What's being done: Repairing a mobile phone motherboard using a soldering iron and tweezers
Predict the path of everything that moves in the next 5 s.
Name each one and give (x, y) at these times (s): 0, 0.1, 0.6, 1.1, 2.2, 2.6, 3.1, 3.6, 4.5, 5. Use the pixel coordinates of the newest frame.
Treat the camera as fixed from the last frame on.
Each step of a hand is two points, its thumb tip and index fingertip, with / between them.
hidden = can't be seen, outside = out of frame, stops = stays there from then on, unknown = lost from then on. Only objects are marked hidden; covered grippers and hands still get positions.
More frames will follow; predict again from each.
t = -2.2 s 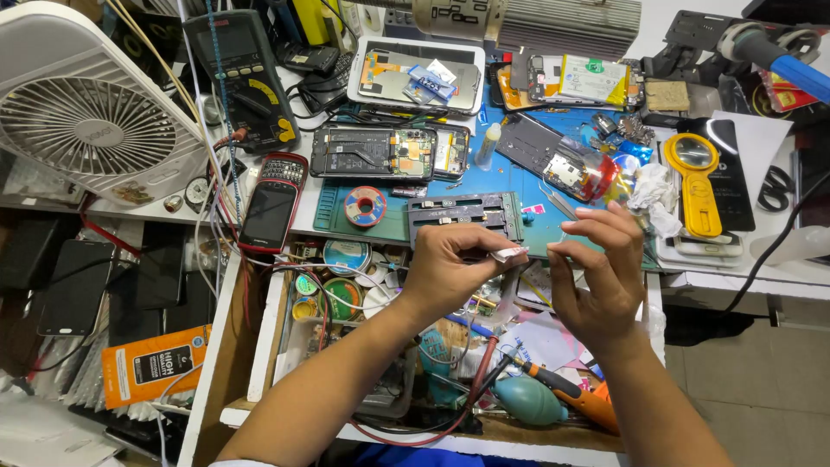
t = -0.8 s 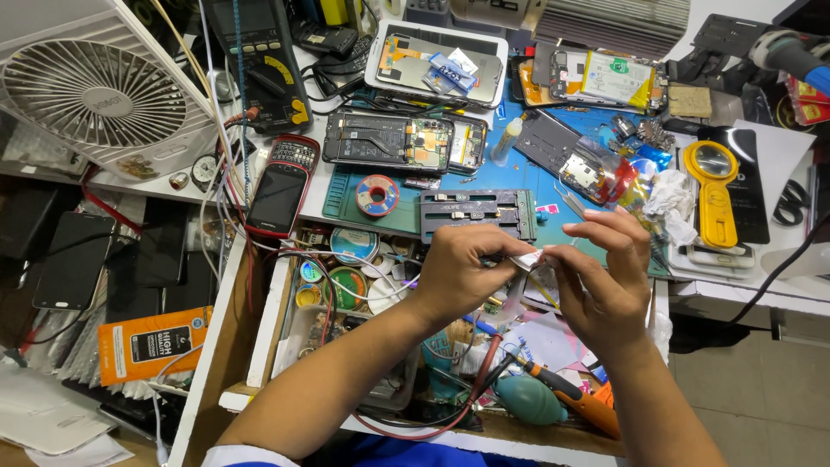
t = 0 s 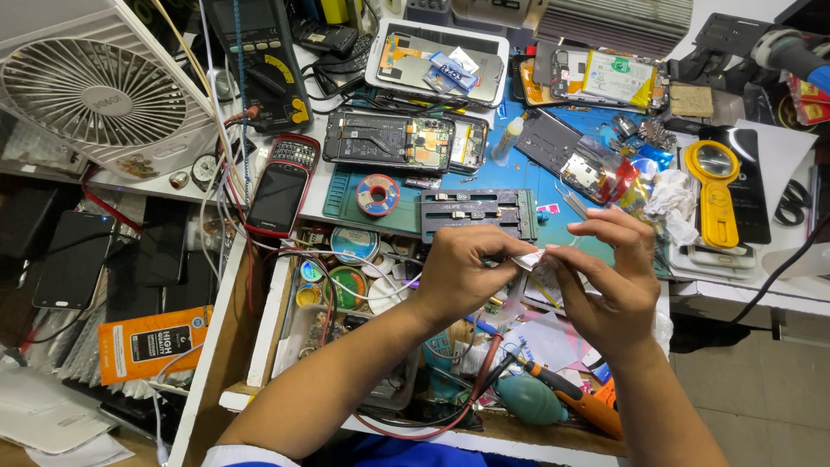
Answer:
small plastic packet with red and white label: (529, 261) (529, 261) (532, 258) (535, 248) (575, 228) (628, 211) (635, 220) stops
metal tweezers: (578, 209) (578, 209) (578, 209) (578, 209) (578, 209) (578, 209) (578, 209) (578, 209) (578, 209) (623, 223)
left hand: (522, 260)/(536, 253) (522, 260)/(537, 252) (531, 260)/(538, 250) (548, 259)/(548, 250) (525, 234)/(538, 222) (488, 216)/(500, 194) (497, 222)/(497, 204) (497, 220)/(494, 211) (492, 215)/(496, 199) (525, 142)/(516, 117)
right hand: (550, 248)/(549, 250) (550, 248)/(550, 248) (553, 249)/(552, 244) (556, 247)/(556, 245) (604, 224)/(603, 225) (660, 208)/(662, 209) (664, 211)/(672, 193) (659, 210)/(660, 196) (671, 200)/(665, 193) (597, 225)/(605, 222)

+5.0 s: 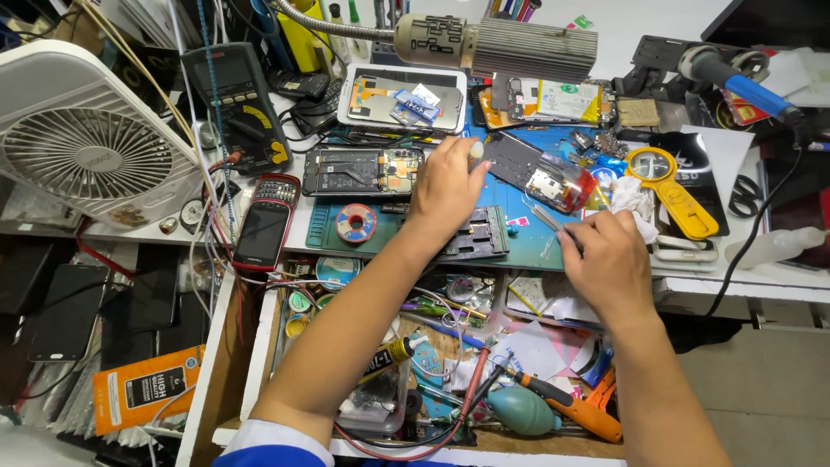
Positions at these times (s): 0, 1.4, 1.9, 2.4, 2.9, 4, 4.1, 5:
metal tweezers: (558, 227) (546, 250) (553, 294) (535, 312) (560, 286) (550, 265) stops
small translucent flux tube: (475, 156) (447, 208) (482, 251) (471, 294) (483, 279) (463, 225) stops
left hand: (484, 163)/(474, 142) (454, 209)/(462, 191) (499, 258)/(502, 242) (486, 307)/(486, 287) (498, 290)/(500, 268) (459, 218)/(468, 209) (460, 226)/(468, 215) (462, 226)/(468, 213)
right hand: (562, 233)/(569, 230) (549, 235)/(552, 221) (487, 276)/(493, 257) (482, 314)/(475, 295) (490, 297)/(488, 285) (552, 248)/(539, 241) stops

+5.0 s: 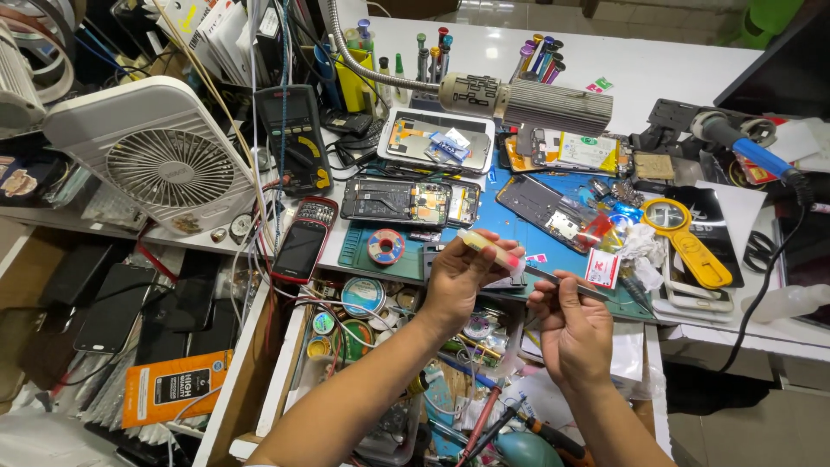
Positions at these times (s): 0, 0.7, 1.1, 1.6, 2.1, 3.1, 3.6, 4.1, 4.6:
metal tweezers: (568, 284) (552, 281) (550, 280) (550, 282) (593, 261) (616, 273) (620, 283) (626, 288) (589, 292)
small translucent flux tube: (489, 250) (504, 258) (505, 258) (507, 261) (489, 209) (502, 200) stops
left hand: (490, 252)/(495, 242) (514, 266)/(506, 244) (514, 265)/(507, 246) (514, 270)/(511, 252) (497, 220)/(490, 201) unknown
right hand: (569, 281)/(556, 276) (554, 295)/(556, 280) (553, 290)/(553, 277) (550, 297)/(550, 282) (590, 282)/(598, 267) (617, 278)/(627, 261) (627, 284)/(628, 256) (599, 278)/(606, 258) (561, 281)/(560, 267)

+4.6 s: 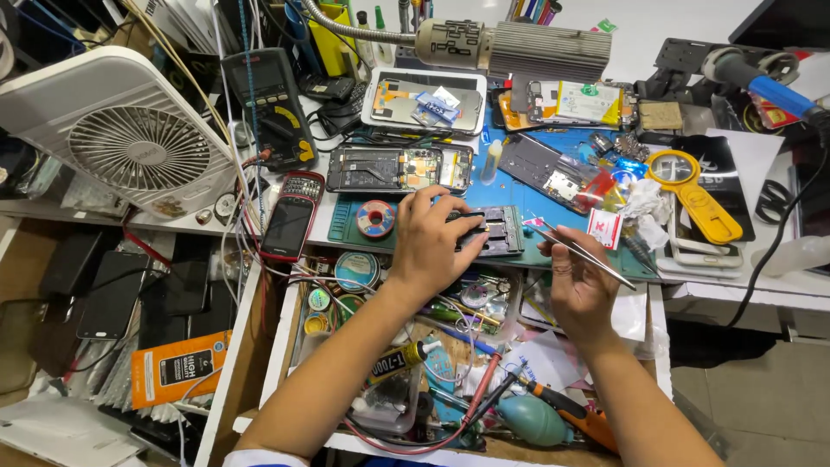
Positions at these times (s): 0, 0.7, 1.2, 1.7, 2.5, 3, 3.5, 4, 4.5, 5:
metal tweezers: (585, 254) (582, 256) (584, 252) (581, 257) (577, 260) (582, 269) (572, 285) (560, 289) stops
left hand: (480, 236)/(476, 223) (484, 228)/(481, 228) (503, 244)/(505, 247) (512, 245)/(513, 237) (513, 246)/(511, 252) (496, 231)/(493, 238) stops
right hand: (555, 245)/(555, 229) (556, 245)/(556, 229) (557, 239)/(565, 228) (543, 246)/(561, 235) (537, 249)/(555, 236) (564, 259)/(567, 229) (550, 269)/(544, 249) (536, 269)/(524, 256) stops

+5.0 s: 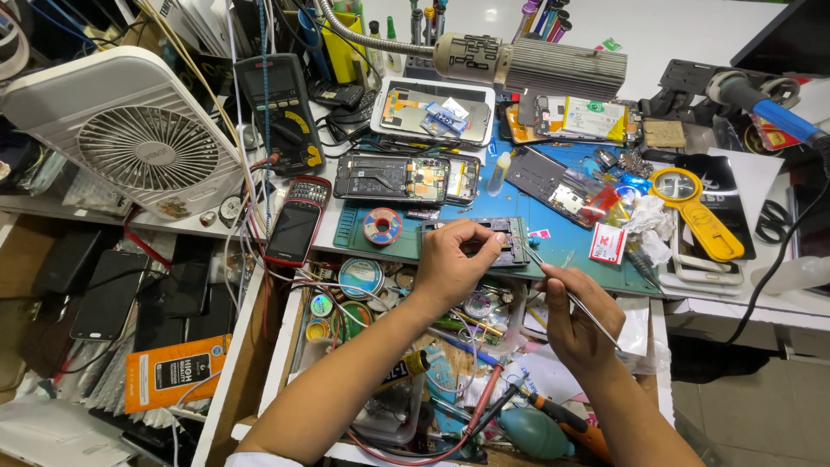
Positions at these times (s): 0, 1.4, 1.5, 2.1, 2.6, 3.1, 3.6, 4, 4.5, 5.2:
metal tweezers: (573, 300) (562, 298) (562, 298) (567, 298) (571, 298) (604, 275) (586, 273) (586, 272) (590, 272) (595, 271)
right hand: (552, 280)/(539, 265) (541, 281)/(528, 268) (540, 281)/(527, 268) (545, 280)/(534, 265) (549, 278)/(537, 263) (592, 262)/(584, 260) (582, 259)/(573, 260) (582, 257)/(572, 258) (585, 256)/(575, 256) (592, 255)/(582, 256)

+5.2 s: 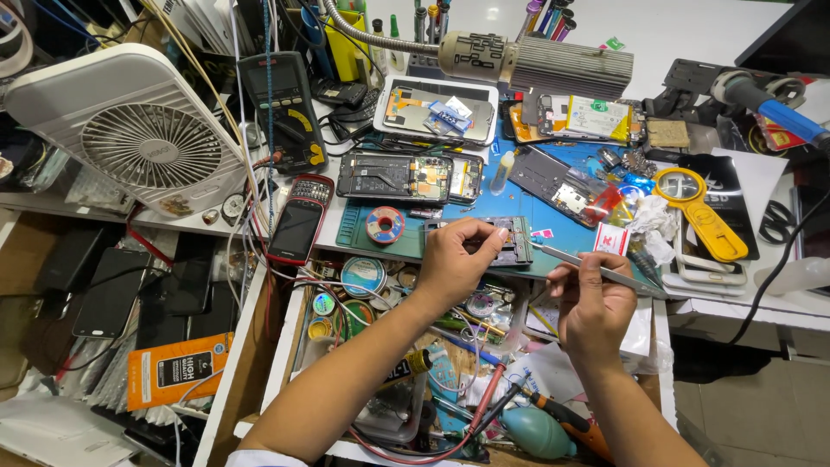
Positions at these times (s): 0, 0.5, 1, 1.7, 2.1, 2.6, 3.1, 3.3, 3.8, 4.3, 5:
metal tweezers: (598, 271) (598, 271) (599, 271) (588, 270) (589, 268) (635, 220) (579, 240) stops
left hand: (504, 232)/(504, 241) (505, 232)/(504, 240) (503, 231)/(504, 239) (506, 234)/(507, 242) (504, 231)/(505, 239) (501, 231)/(502, 240) (503, 235)/(503, 241) (504, 234)/(504, 241) (495, 237)/(486, 234) (503, 224)/(493, 223) (472, 238)/(467, 243)
right hand: (595, 255)/(585, 256) (596, 254)/(584, 254) (595, 255)/(584, 254) (586, 255)/(576, 257) (591, 253)/(579, 254) (611, 266)/(629, 216) (580, 249)/(586, 241) (579, 248)/(584, 241) (577, 249)/(581, 236) (578, 249)/(580, 238) (583, 250)/(574, 240)

